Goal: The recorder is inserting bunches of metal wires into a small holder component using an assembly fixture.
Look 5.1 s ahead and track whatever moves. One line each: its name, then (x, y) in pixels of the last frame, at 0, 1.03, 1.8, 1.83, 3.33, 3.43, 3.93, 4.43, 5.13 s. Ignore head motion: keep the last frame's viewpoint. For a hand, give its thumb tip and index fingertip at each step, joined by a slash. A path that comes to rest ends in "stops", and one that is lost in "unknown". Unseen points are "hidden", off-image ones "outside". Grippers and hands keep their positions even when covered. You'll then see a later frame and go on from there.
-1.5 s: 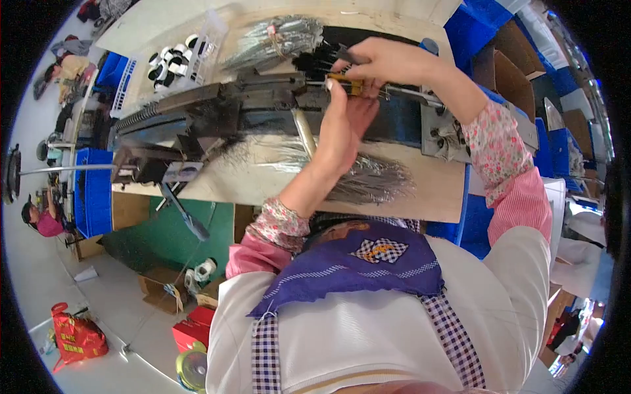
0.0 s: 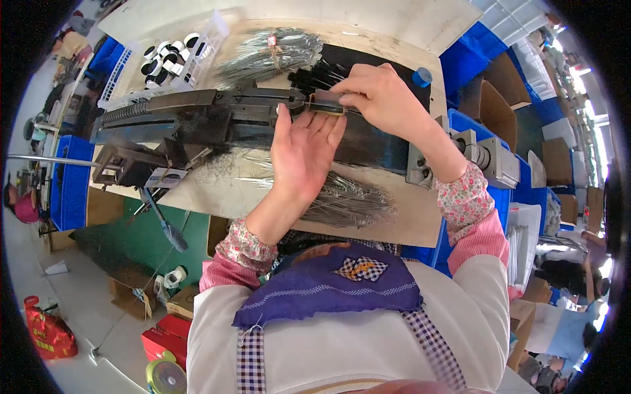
small yellow holder: (326, 106) (327, 113) (340, 133) stops
flat grey metal plate: (327, 98) (347, 115) hidden hidden (357, 127) (357, 128) (352, 121) (347, 113) (317, 106)
silver clamp lever: (308, 156) (308, 156) (308, 156) (308, 156) (308, 156) (308, 156) (308, 156) (303, 154) (296, 151)
blue-handled lever: (172, 234) (172, 234) (139, 245) (142, 243) (176, 234) stops
looped metal wire: (351, 110) (351, 110) (351, 110) (351, 110) (338, 112) (338, 112) hidden hidden hidden
looped metal wire: hidden hidden (406, 163) (413, 163) hidden (292, 142) (262, 187) hidden hidden
left hand: (279, 102)/(329, 96) (303, 103)/(329, 106) (147, 241)/(118, 241) (153, 238)/(124, 239) (284, 162)/(279, 161) (262, 151)/(260, 149) (255, 186)/(260, 180) (334, 116)/(325, 117) (324, 157)/(314, 151)
right hand: (344, 98)/(336, 90) (361, 138)/(356, 120) (420, 161)/(418, 150) (431, 157)/(429, 148) (374, 127)/(367, 118) (374, 129)/(367, 122) (396, 94)/(392, 82) (354, 119)/(353, 112) (309, 110)/(312, 102)

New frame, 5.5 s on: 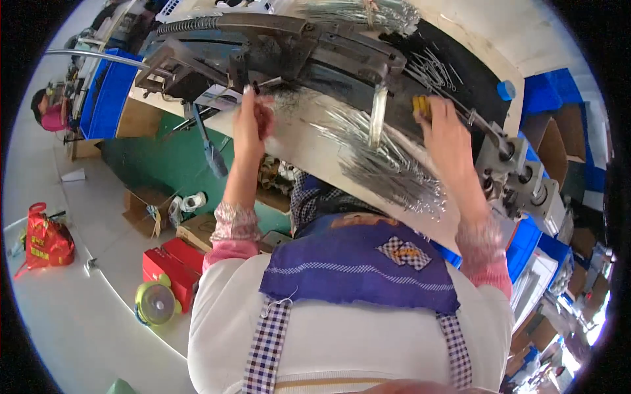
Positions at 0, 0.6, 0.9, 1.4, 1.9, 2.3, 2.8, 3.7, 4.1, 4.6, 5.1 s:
small yellow holder: (421, 107) (478, 166) (478, 94) (425, 86) (420, 84) (416, 83) (417, 80) (428, 103) (414, 115) stops
flat grey metal plate: (445, 106) (502, 168) (485, 125) (448, 63) (405, 78) (418, 73) (433, 59) (419, 159) (388, 154) (545, 194) hidden
blue-handled lever: (214, 160) (214, 160) (214, 160) (214, 160) (214, 160) (214, 160) (214, 160) (214, 160) (214, 160) (204, 129) (210, 164)
left hand: (259, 94)/(275, 103) (456, 116)/(452, 132) (417, 84)/(422, 97) (417, 79)/(433, 97) (373, 63)/(426, 81) (375, 61)/(422, 77) (371, 59)/(422, 76) (415, 88)/(420, 94) (298, 154)/(285, 110) (239, 141)/(205, 120) (381, 144)/(383, 155)
right hand: (420, 115)/(430, 106) (482, 159)/(490, 164) (487, 100)/(486, 89) (436, 76)/(425, 72) (432, 98)/(423, 79) (436, 83)/(431, 76) (445, 70)/(439, 60) (427, 161)/(426, 146) (401, 157)/(395, 145) (524, 172)/(525, 165) (485, 116)/(482, 101)

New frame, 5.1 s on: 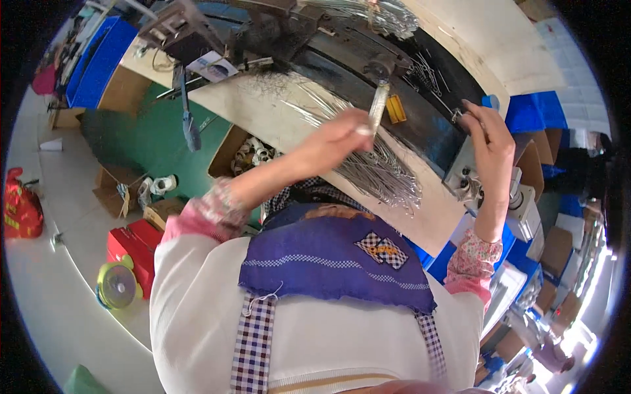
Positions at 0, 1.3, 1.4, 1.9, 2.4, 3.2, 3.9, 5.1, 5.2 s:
small yellow holder: (395, 108) (395, 108) (395, 108) (395, 108) (412, 127) (448, 67) (421, 84) (414, 73) (416, 73)
flat grey metal plate: hidden (415, 72) (404, 66) (395, 67) hidden hidden (442, 68) (413, 69) (420, 72)
silver clamp lever: (378, 108) (378, 108) (378, 108) (364, 95) (378, 95) stops
left hand: (369, 128)/(367, 141) (372, 62)/(386, 67) (350, 80)/(362, 96) (363, 109)/(353, 109) (250, 68)/(260, 75) (429, 89)/(428, 101) (409, 72)/(424, 98) (381, 51)/(420, 70) (380, 50)/(420, 71)
right hand: (470, 118)/(469, 104) (407, 71)/(410, 64) (397, 68)/(401, 59) (395, 75)/(403, 67) (418, 124)/(427, 121) (463, 72)/(462, 57) (426, 75)/(416, 71) (432, 83)/(427, 73) (433, 83)/(427, 73)

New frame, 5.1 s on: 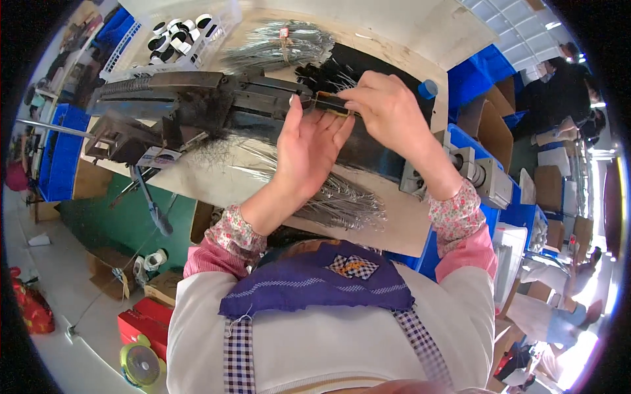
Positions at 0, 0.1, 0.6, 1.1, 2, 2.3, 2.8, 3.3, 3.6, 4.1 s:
small yellow holder: (332, 104) (334, 104) (333, 104) (331, 106) (347, 136) stops
flat grey metal plate: (332, 99) (339, 100) (332, 96) (341, 92) hidden hidden (406, 184) (388, 134) (376, 106) (356, 69)
blue-handled lever: (159, 219) (159, 219) (159, 219) (159, 219) (159, 219) (127, 228) (166, 211) stops
looped metal wire: hidden hidden hidden hidden hidden hidden hidden hidden (315, 99) (367, 164)
left hand: (295, 95)/(340, 97) (294, 94)/(340, 97) (290, 95)/(335, 96) (287, 101)/(327, 110) (298, 191)/(302, 157) (139, 226)/(113, 215) (240, 169)/(203, 133) (309, 170)/(313, 169) (322, 134)/(337, 155) (347, 172)/(337, 179)
right hand: (355, 105)/(347, 97) (354, 106)/(346, 98) (346, 97)/(342, 90) (354, 104)/(362, 98) (310, 180)/(305, 170) (310, 179)/(310, 174) (391, 180)/(393, 173) (415, 127)/(410, 116) (379, 128)/(367, 112) (366, 83)/(366, 74)

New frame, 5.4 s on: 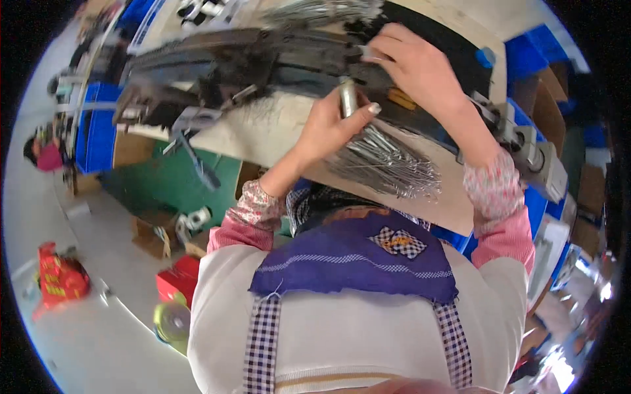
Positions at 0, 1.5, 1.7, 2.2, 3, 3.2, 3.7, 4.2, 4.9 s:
small yellow holder: (401, 98) (414, 74) (406, 81) hidden hidden hidden (408, 170) (449, 168) (499, 178)
flat grey metal plate: (370, 53) (420, 50) (417, 63) (459, 3) (305, 155) (298, 148) (434, 152) (467, 150) (513, 164)
blue-handled lever: (206, 174) (206, 174) (206, 174) (206, 174) (206, 174) (206, 174) (168, 195) (207, 180) (207, 180)
left hand: (361, 112)/(352, 116) (391, 67)/(402, 82) (389, 71)/(400, 88) (392, 62)/(402, 84) (253, 200)/(260, 213) (220, 204)/(209, 204) (173, 188)/(150, 187) (229, 118)/(242, 120) (437, 99)/(436, 118)
right hand: (378, 70)/(376, 58) (411, 65)/(400, 55) (410, 74)/(404, 69) (443, 16)/(430, 14) (323, 156)/(309, 141) (316, 148)/(299, 133) (415, 151)/(393, 143) (449, 144)/(444, 156) (494, 151)/(484, 157)

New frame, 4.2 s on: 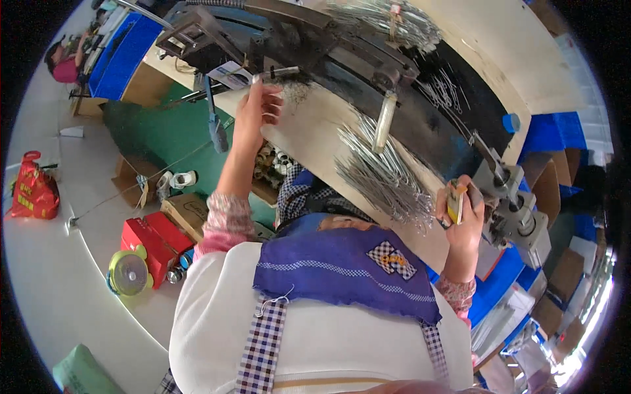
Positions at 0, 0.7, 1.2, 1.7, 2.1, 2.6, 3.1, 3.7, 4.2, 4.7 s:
small yellow holder: (455, 204) (489, 227) (482, 112) (438, 105) (431, 97) (433, 99) (432, 95) (433, 94) (432, 106) (446, 135)
flat grey metal plate: (473, 195) (511, 220) (492, 149) (464, 91) (469, 83) (448, 86) (436, 89) (446, 88) (421, 146) (399, 189)
left hand: (265, 83)/(275, 91) (464, 141)/(456, 157) (437, 102)/(440, 121) (429, 98)/(442, 118) (400, 69)/(446, 103) (394, 74)/(443, 98) (404, 69)/(443, 95) (390, 70)/(425, 98) (416, 86)/(429, 100) (294, 136)/(279, 90)
right hand: (459, 184)/(450, 193) (499, 203)/(487, 205) (493, 119)/(488, 107) (450, 100)/(440, 91) (469, 114)/(470, 85) (456, 102)/(457, 86) (451, 101)/(452, 96) (453, 104)/(458, 91) (441, 152)/(442, 139) (402, 196)/(406, 182)

